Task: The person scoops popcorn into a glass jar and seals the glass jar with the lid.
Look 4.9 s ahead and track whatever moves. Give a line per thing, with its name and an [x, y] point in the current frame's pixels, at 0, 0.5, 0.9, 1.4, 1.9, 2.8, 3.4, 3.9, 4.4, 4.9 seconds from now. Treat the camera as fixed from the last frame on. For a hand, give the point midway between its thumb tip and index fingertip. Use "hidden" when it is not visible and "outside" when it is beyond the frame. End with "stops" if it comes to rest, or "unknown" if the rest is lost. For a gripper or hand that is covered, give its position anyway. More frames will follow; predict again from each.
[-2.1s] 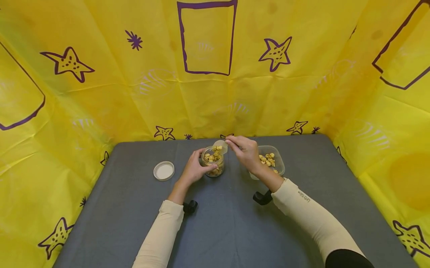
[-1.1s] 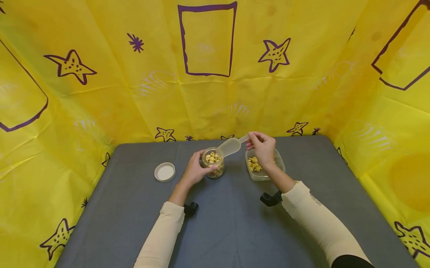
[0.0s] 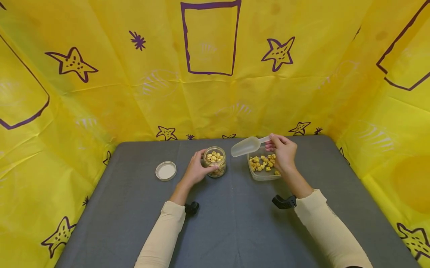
clear plastic scoop: [249, 146] [264, 151] [272, 156] [273, 162] [273, 167] stops
right hand: [268, 134] [286, 141] [293, 147] [293, 153] [291, 159] [292, 163] [294, 157] [292, 150] [283, 143] [262, 143]

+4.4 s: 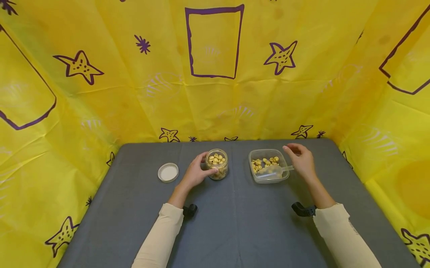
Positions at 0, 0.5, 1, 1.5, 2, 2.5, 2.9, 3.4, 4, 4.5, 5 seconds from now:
left hand: [210, 161] [210, 161] [211, 161] [211, 161] [210, 161] [209, 161] [209, 161] [209, 161] [208, 162] [197, 161] [181, 161]
right hand: [285, 146] [264, 146] [249, 150] [233, 156] [223, 160] [218, 161] [216, 162] stops

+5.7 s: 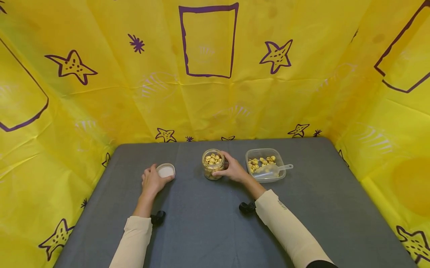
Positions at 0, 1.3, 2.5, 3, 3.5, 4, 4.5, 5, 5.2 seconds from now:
white round jar lid: [165, 172] [168, 171] [183, 167] [189, 164] [191, 162] [190, 161] [191, 159] [193, 155] [194, 155]
left hand: [160, 172] [161, 174] [180, 168] [185, 165] [187, 163] [187, 162] [189, 159] [189, 155] [190, 153]

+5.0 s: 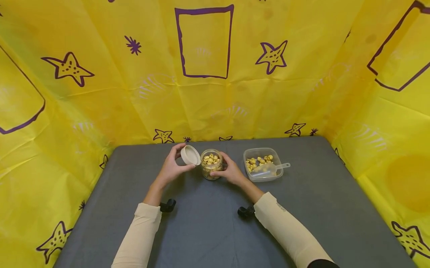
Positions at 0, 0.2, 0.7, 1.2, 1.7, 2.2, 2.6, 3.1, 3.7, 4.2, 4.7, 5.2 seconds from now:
white round jar lid: [191, 156] [192, 155] [196, 153] [206, 153] [209, 155] stops
left hand: [187, 155] [188, 154] [195, 151] [207, 153] [212, 156] [214, 158] [215, 159] [215, 156] [214, 157] [214, 161] [215, 156] [213, 156]

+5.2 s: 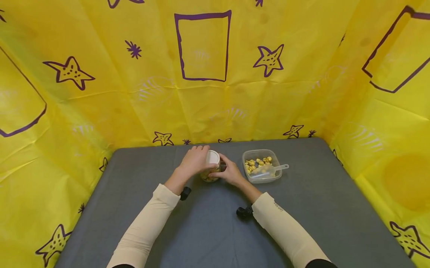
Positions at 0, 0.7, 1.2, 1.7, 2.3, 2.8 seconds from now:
left hand: [212, 158] [211, 159] [211, 160] [210, 159] [208, 159] [203, 161]

